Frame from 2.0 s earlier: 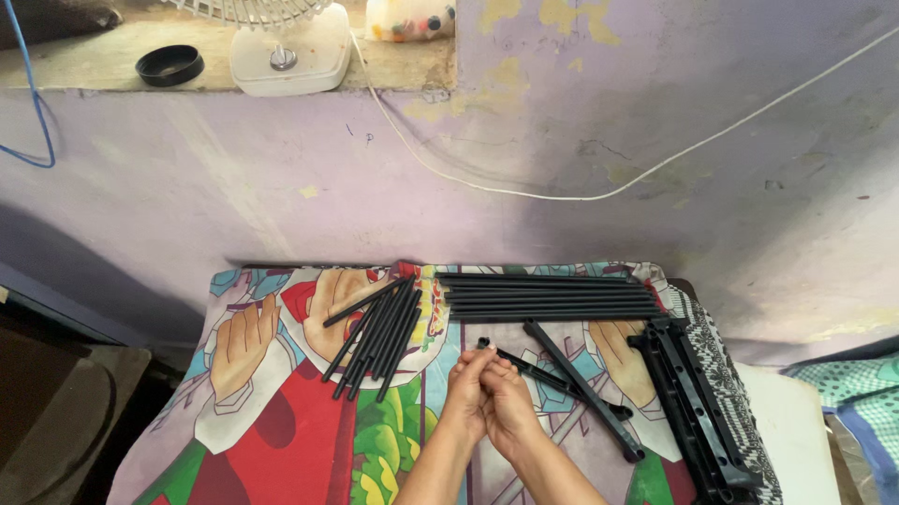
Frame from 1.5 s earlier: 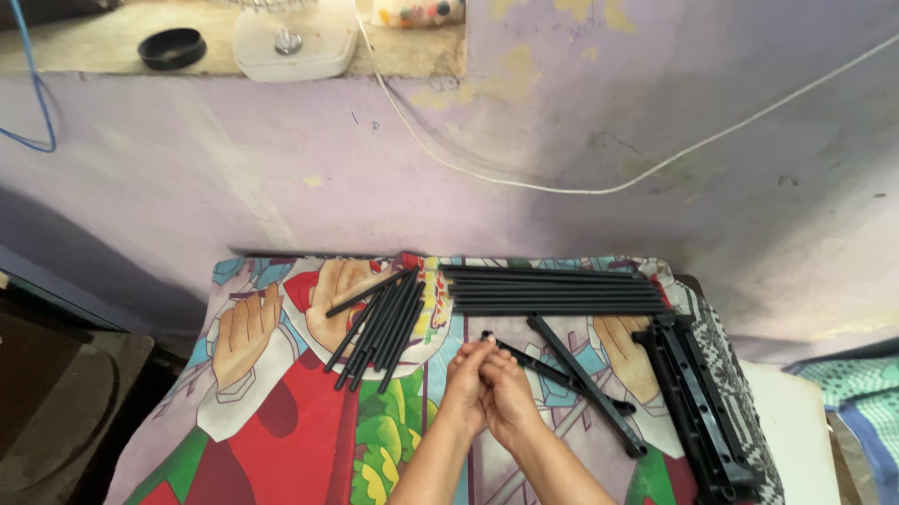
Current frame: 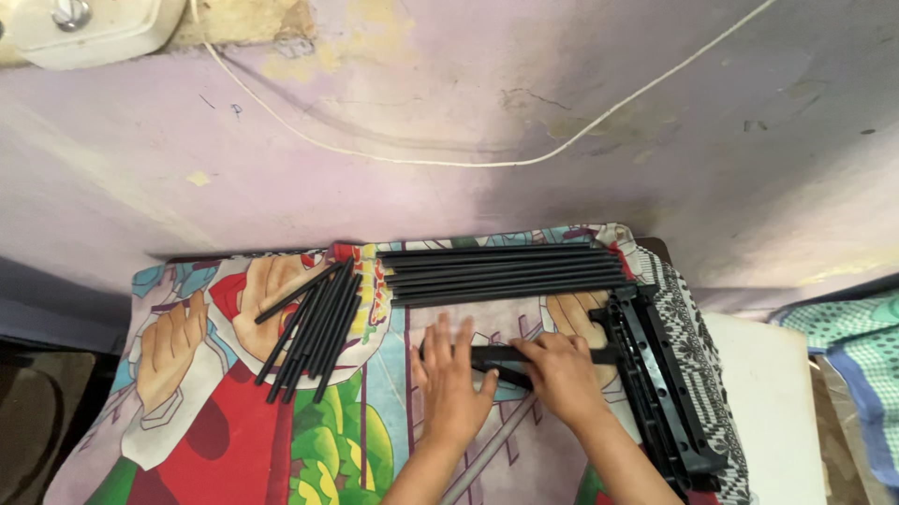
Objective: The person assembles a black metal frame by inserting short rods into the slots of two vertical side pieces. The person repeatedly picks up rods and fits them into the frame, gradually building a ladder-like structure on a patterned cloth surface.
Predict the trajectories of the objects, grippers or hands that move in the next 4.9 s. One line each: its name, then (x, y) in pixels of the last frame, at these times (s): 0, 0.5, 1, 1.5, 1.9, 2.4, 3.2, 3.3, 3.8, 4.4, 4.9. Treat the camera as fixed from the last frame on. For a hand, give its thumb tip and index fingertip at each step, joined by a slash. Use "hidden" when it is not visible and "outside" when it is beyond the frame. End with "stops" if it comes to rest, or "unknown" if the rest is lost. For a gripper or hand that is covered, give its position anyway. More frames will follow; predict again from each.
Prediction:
black plastic side bar: (523, 356) (433, 350) (375, 378) (366, 358) (366, 351) (358, 352) (348, 357) (348, 357) (352, 356) (330, 356) (327, 352)
long black rod: (508, 295) (508, 295) (508, 295) (508, 295) (501, 287) (469, 288) (480, 289) (480, 289) (493, 305) (474, 248) (467, 255)
long black rod: (508, 288) (508, 288) (508, 288) (508, 288) (508, 288) (508, 288) (508, 288) (508, 288) (508, 288) (508, 288) (532, 303)
left hand: (490, 377)/(466, 323) (405, 385)/(367, 348) (391, 370)/(396, 363) (378, 354)/(395, 354) (380, 357)/(396, 357) (374, 359)/(390, 359) (370, 362)/(380, 351) (370, 363)/(380, 353) (374, 366)/(382, 349) (345, 355)/(360, 354) (339, 355)/(355, 354)
right hand: (528, 366)/(515, 342) (459, 366)/(447, 340) (444, 389)/(444, 355) (500, 351)/(485, 317) (453, 312)/(447, 299) (442, 313)/(413, 287) (423, 309)/(399, 291) (423, 309)/(397, 289) (421, 306)/(415, 301) (411, 296)/(410, 284) (473, 332)/(467, 314)

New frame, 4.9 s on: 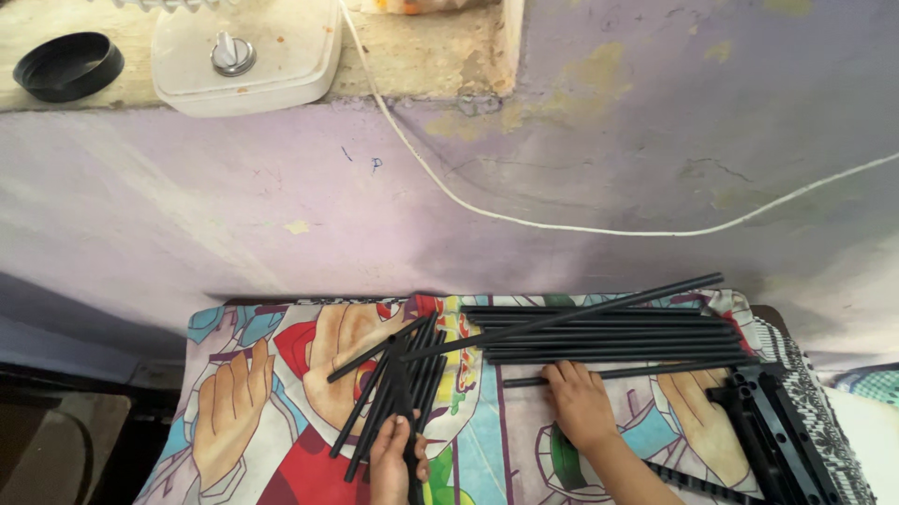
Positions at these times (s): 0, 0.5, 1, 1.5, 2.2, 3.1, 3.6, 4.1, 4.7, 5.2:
black plastic side bar: (405, 425) (425, 431) (436, 436) (434, 436) (434, 434) (379, 444) (380, 440) (400, 437) stops
long black rod: (562, 317) (599, 329) (627, 336) (634, 355) (624, 372) (521, 319) (517, 317) (540, 309) (549, 318) (544, 318)
long black rod: (629, 372) (593, 411) (608, 427) (616, 418) (639, 429) (546, 379) (544, 373) (567, 367) (572, 378) (569, 378)
long black rod: (618, 358) (618, 358) (618, 358) (618, 358) (618, 358) (618, 358) (618, 375) (552, 444) (566, 448) (573, 461)
left hand: (401, 418)/(416, 415) (421, 416)/(436, 419) (431, 422)/(444, 422) (433, 423)/(449, 420) (433, 425)/(447, 416) (370, 430)/(385, 422) (372, 423)/(387, 416) (389, 414)/(405, 417) (396, 413)/(411, 417) (396, 413)/(412, 407)
right hand: (553, 397)/(544, 375) (517, 435)/(483, 407) (512, 442)/(482, 419) (514, 442)/(481, 414) (501, 442)/(481, 421) (532, 428)/(510, 410) (542, 394)/(542, 380) (488, 464)/(480, 445) (478, 477)/(468, 460) (470, 480)/(463, 465)

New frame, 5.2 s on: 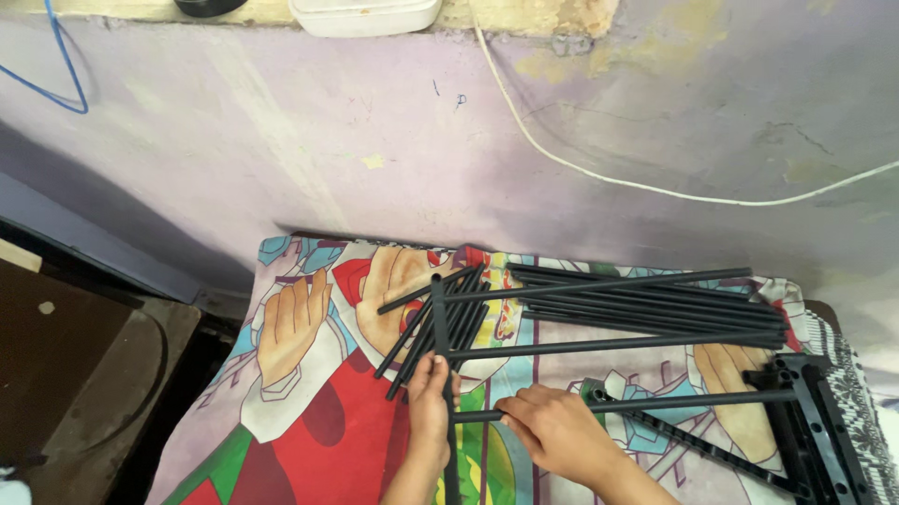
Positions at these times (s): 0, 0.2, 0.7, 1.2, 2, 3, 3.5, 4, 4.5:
black plastic side bar: (447, 382) (415, 385) (363, 394) (382, 387) (410, 375) (410, 378) (413, 380) (415, 390) (418, 403)
long black rod: (597, 285) (549, 277) (483, 266) (506, 266) (536, 233) (541, 238) (555, 246) (568, 216) (596, 258)
long black rod: (615, 344) (566, 332) (502, 320) (527, 319) (563, 285) (565, 290) (578, 303) (604, 271) (623, 321)
long black rod: (621, 405) (589, 388) (526, 369) (538, 364) (575, 342) (587, 356) (609, 379) (697, 389) (771, 494)
long black rod: (653, 331) (653, 331) (654, 330) (649, 350) (585, 407) (601, 420) (631, 435) (658, 456) (684, 467)
left hand: (439, 358)/(454, 356) (409, 363)/(416, 357) (350, 374)/(362, 377) (371, 365)/(383, 367) (394, 341)/(408, 348) (394, 344)/(408, 351) (401, 348)/(414, 347) (391, 355)/(410, 359) (402, 372)/(418, 373)
right hand: (508, 423)/(502, 410) (528, 407)/(523, 384) (627, 362)/(624, 327) (603, 360)/(592, 346) (557, 443)/(504, 418) (547, 450)/(514, 432) (550, 464)/(526, 448) (566, 477)/(543, 457) (574, 495)/(554, 482)

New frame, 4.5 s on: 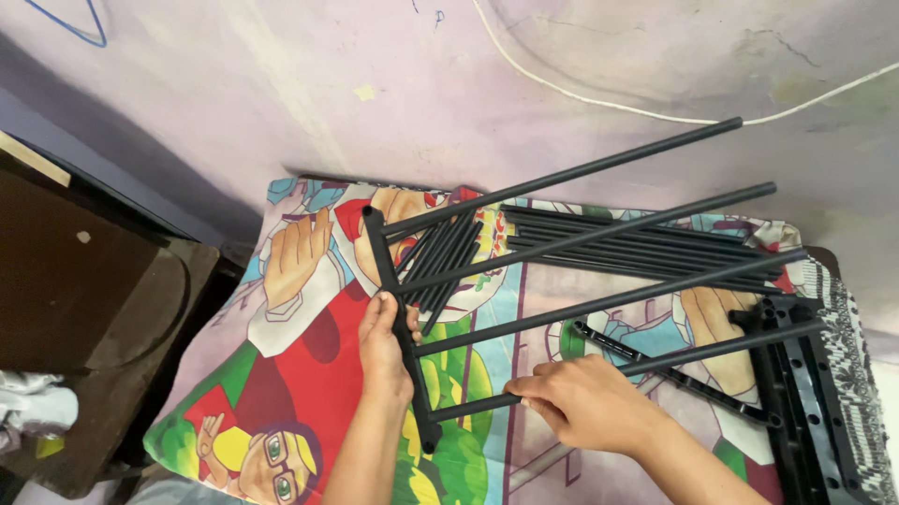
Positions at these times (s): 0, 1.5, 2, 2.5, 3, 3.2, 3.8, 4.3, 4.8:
black plastic side bar: (400, 323) (343, 312) (352, 333) (372, 352) (389, 306) stops
black plastic side bar: (674, 376) (674, 376) (705, 390) (695, 390) (666, 396) (679, 360) (629, 377) (632, 360) (644, 381)
long black rod: (562, 177) (548, 233) (505, 271) (493, 304) stops
long black rod: (584, 238) (539, 295) (492, 328) (481, 355) stops
long black rod: (610, 302) (539, 359) (483, 385) (476, 405) stops
long black rod: (625, 370) (540, 415) (493, 436) (549, 455) hidden hidden hidden (535, 419) (535, 419)
left hand: (386, 293)/(401, 296) (376, 291)/(385, 302) (347, 302)/(358, 319) (351, 326)/(360, 333) (411, 333)/(393, 301) (513, 336)/(510, 318) (639, 362)/(657, 369) (580, 305)/(591, 305) (579, 325)/(586, 317)
right hand: (531, 404)/(515, 393) (450, 423)/(458, 404) (716, 400)/(718, 377) (688, 396)/(693, 384) (703, 376)/(680, 368) (676, 354)/(664, 346) (655, 383)/(649, 345) (670, 391)/(686, 384) (636, 381)/(655, 355)

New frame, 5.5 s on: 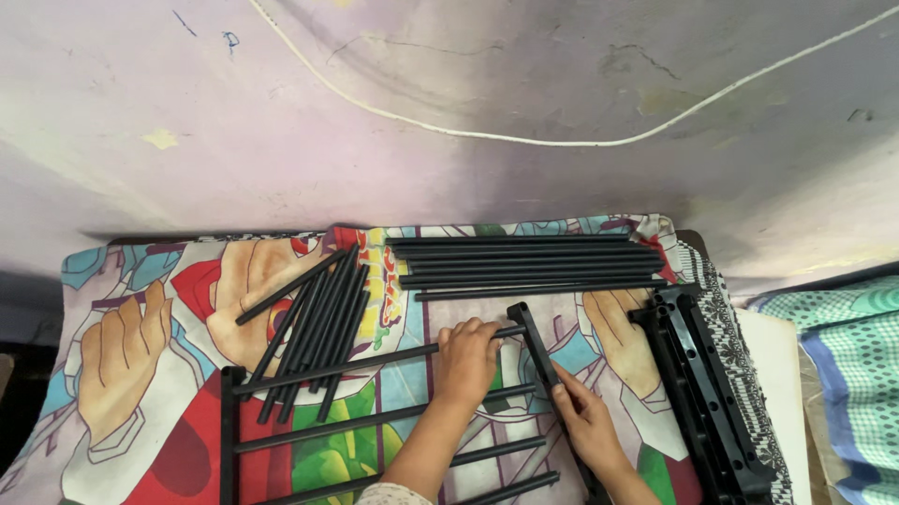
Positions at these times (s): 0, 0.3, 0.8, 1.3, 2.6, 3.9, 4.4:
black plastic side bar: (558, 397) (553, 402) (548, 402) (543, 405) (537, 409) stops
long black rod: (379, 361) (376, 361) (376, 363) (375, 366) (361, 368) stops
left hand: (498, 343)/(499, 329) (496, 343)/(497, 329) (496, 346)/(499, 331) (495, 343)/(497, 332) (493, 397)/(496, 385) (498, 398)/(501, 387) (495, 453)/(502, 439)
right hand: (553, 389)/(549, 364) (547, 396)/(547, 361) (540, 377)/(539, 342) (534, 382)/(535, 346) (535, 374)/(531, 347) (536, 375)/(531, 348) (539, 411)/(537, 377)

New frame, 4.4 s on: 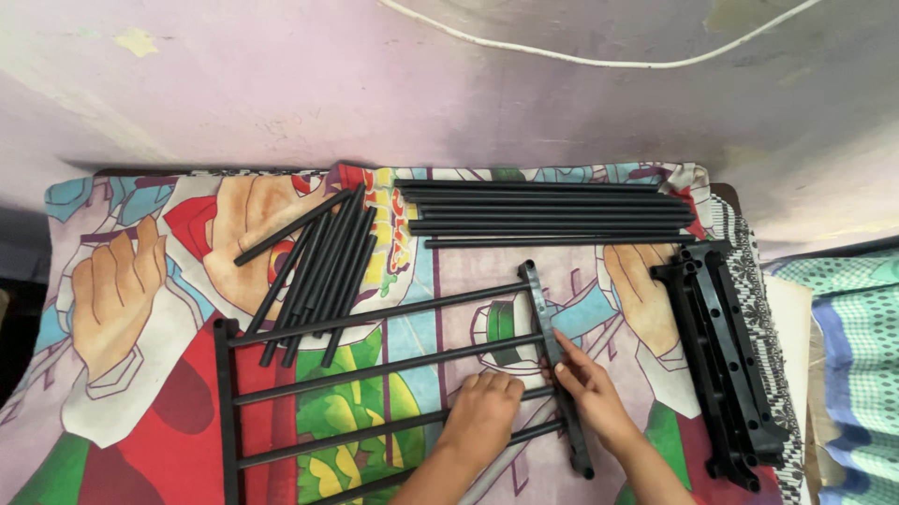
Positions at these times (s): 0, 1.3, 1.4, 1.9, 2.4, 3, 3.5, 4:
left hand: (510, 405)/(518, 392) (517, 404)/(525, 388) (517, 403)/(525, 387) (526, 406)/(525, 388) (529, 407)/(528, 392) (530, 403)/(527, 393) (532, 404)/(534, 387) (525, 452)/(534, 439)
right hand: (555, 367)/(554, 332) (560, 356)/(551, 327) (561, 356)/(552, 327) (562, 357)/(554, 328) (562, 357)/(554, 328) (564, 357)/(557, 328) (562, 356)/(555, 328) (578, 404)/(574, 381)

